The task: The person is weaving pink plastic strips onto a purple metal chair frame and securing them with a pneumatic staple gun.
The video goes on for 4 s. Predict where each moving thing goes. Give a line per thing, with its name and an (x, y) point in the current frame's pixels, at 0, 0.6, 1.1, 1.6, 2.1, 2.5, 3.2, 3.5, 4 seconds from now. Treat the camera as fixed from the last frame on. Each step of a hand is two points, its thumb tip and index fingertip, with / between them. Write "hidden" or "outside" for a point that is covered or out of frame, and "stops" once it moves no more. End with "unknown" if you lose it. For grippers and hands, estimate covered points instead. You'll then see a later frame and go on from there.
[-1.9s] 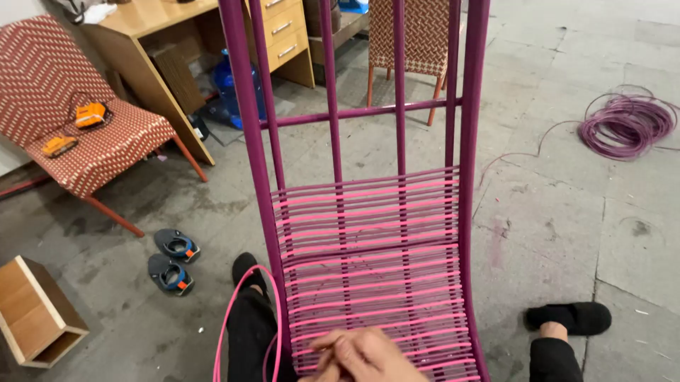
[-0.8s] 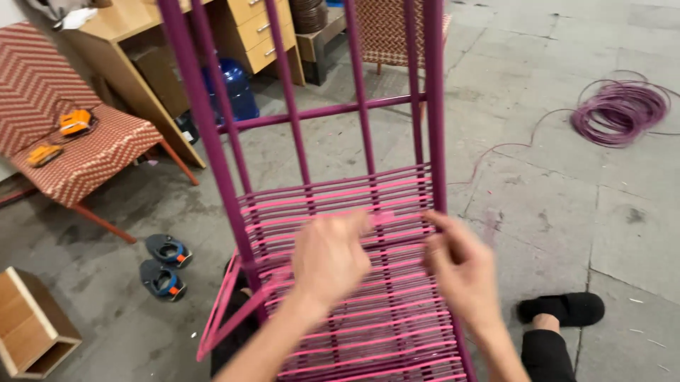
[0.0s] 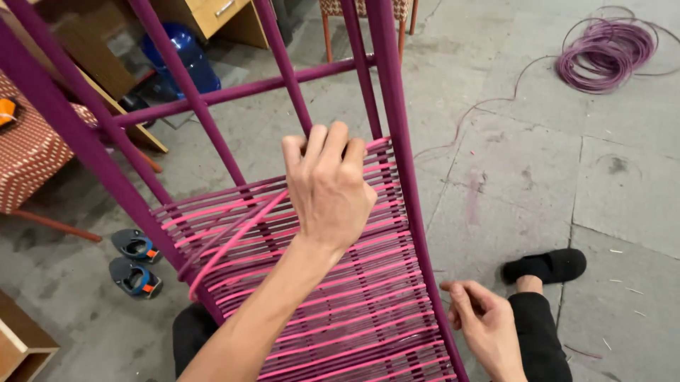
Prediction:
gray pneumatic staple gun: hidden hidden hidden (528, 304) (468, 220) (460, 220) stops
left hand: (354, 170)/(360, 154) (359, 167)/(363, 163) (362, 162)/(367, 155) (364, 158)/(362, 153) (357, 170)/(353, 163) stops

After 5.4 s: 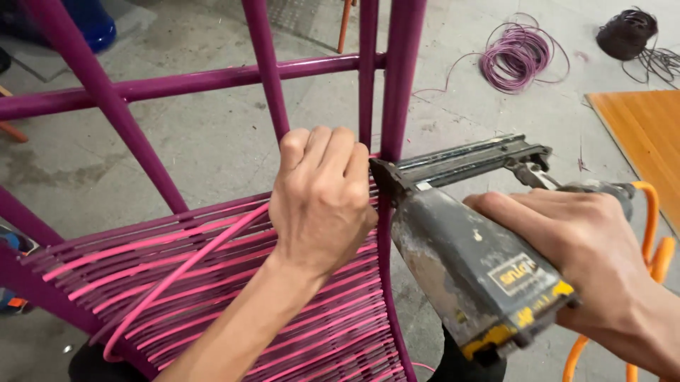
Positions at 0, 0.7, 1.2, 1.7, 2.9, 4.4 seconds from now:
bunch of pink and purple plastic strips: (197, 258) (185, 283) (181, 300) (195, 276) (241, 235) (109, 250)
gray pneumatic staple gun: (476, 249) (400, 345) hidden hidden hidden outside
left hand: (357, 172)/(355, 171) (370, 175)/(368, 175) (385, 168)/(349, 175) (325, 200)/(348, 177) (275, 220)/(265, 211) (264, 203)/(296, 184)
right hand: (492, 280)/(474, 206) (429, 375)/(424, 354) unknown

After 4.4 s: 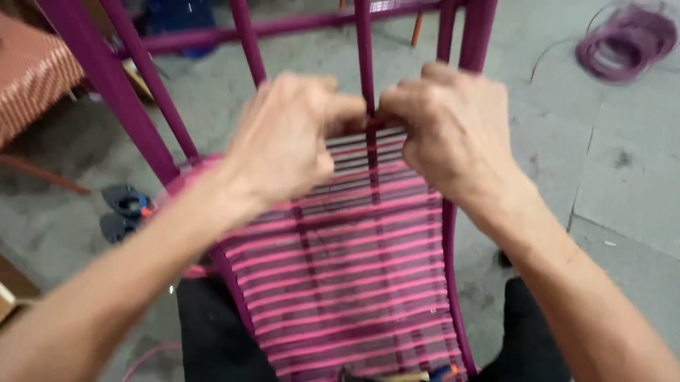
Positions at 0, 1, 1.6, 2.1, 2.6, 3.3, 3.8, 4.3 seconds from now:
bunch of pink and purple plastic strips: (228, 161) (217, 166) (219, 150) (221, 149) (217, 149) (220, 166) (226, 169) (230, 170)
gray pneumatic staple gun: (361, 377) (361, 377) (361, 377) (361, 377) (406, 354) (492, 226) (506, 225) (507, 224)
left hand: (330, 137)/(355, 122) (325, 118)/(347, 100) (336, 115)/(331, 133) (349, 116)/(331, 137) (346, 114)/(325, 134) (336, 127)/(313, 149) (339, 127)/(319, 151) (341, 133)/(322, 149)
right hand: (406, 107)/(391, 108) (402, 92)/(379, 96) (403, 110)/(383, 114) unknown

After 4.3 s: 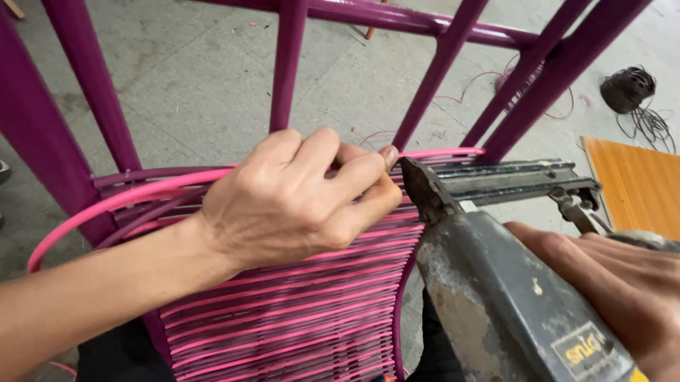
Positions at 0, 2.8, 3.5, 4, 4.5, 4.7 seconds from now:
bunch of pink and purple plastic strips: (197, 178) (124, 228) (203, 157) (212, 154) (158, 150) (182, 145)
gray pneumatic staple gun: (501, 284) outside stops
left hand: (382, 161)/(346, 175) (96, 235)/(71, 244) (187, 158)/(142, 168) (200, 152)/(177, 166) (147, 152)/(192, 128) (149, 159)/(191, 145)

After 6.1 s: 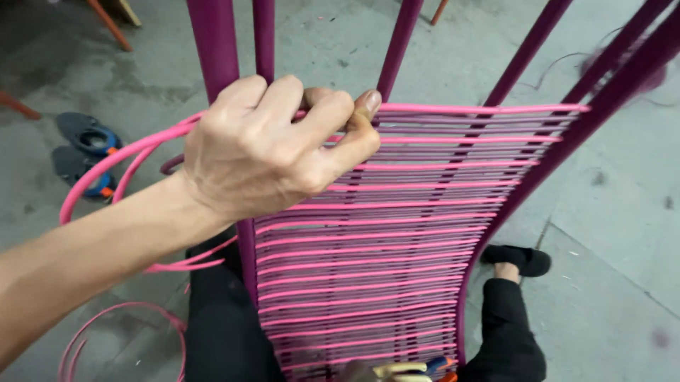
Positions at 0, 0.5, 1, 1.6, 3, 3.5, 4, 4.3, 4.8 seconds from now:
bunch of pink and purple plastic strips: (186, 127) (193, 149) (198, 160) (206, 159) (318, 139) (156, 180) (187, 160) (181, 156) (177, 160)
gray pneumatic staple gun: hidden hidden (507, 264) (502, 269) hidden outside stops
left hand: (364, 99)/(329, 122) (347, 117)/(313, 134) (346, 124)/(310, 138) (351, 126)/(317, 139) (319, 155)/(296, 148) (159, 195)/(139, 207) (206, 175)/(197, 179) (210, 161)/(188, 158) (199, 195)/(199, 180)

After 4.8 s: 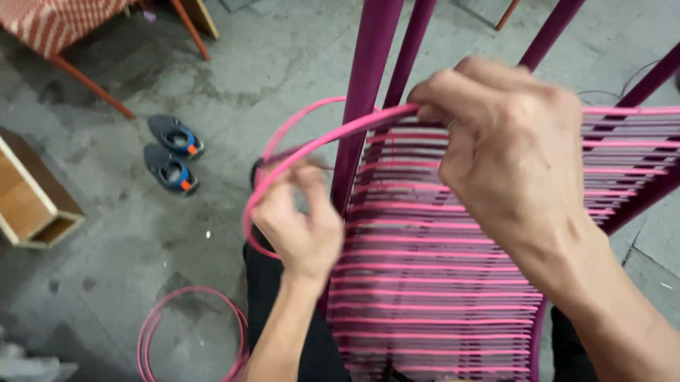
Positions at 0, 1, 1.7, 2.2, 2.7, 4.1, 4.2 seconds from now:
bunch of pink and purple plastic strips: (335, 134) (309, 155) (346, 172) (348, 181) (337, 182) (338, 179) (337, 176)
gray pneumatic staple gun: (388, 372) hidden hidden hidden (502, 325) (484, 285) (480, 284)
left hand: (327, 170)/(324, 158) (354, 106)/(352, 112) (377, 126)/(382, 128) (387, 128)/(384, 133) (372, 136)/(349, 129) (385, 162)/(344, 132) (384, 158)/(344, 131)
right hand: (453, 97)/(422, 96) (458, 124)/(431, 110) (512, 240)/(504, 209) unknown

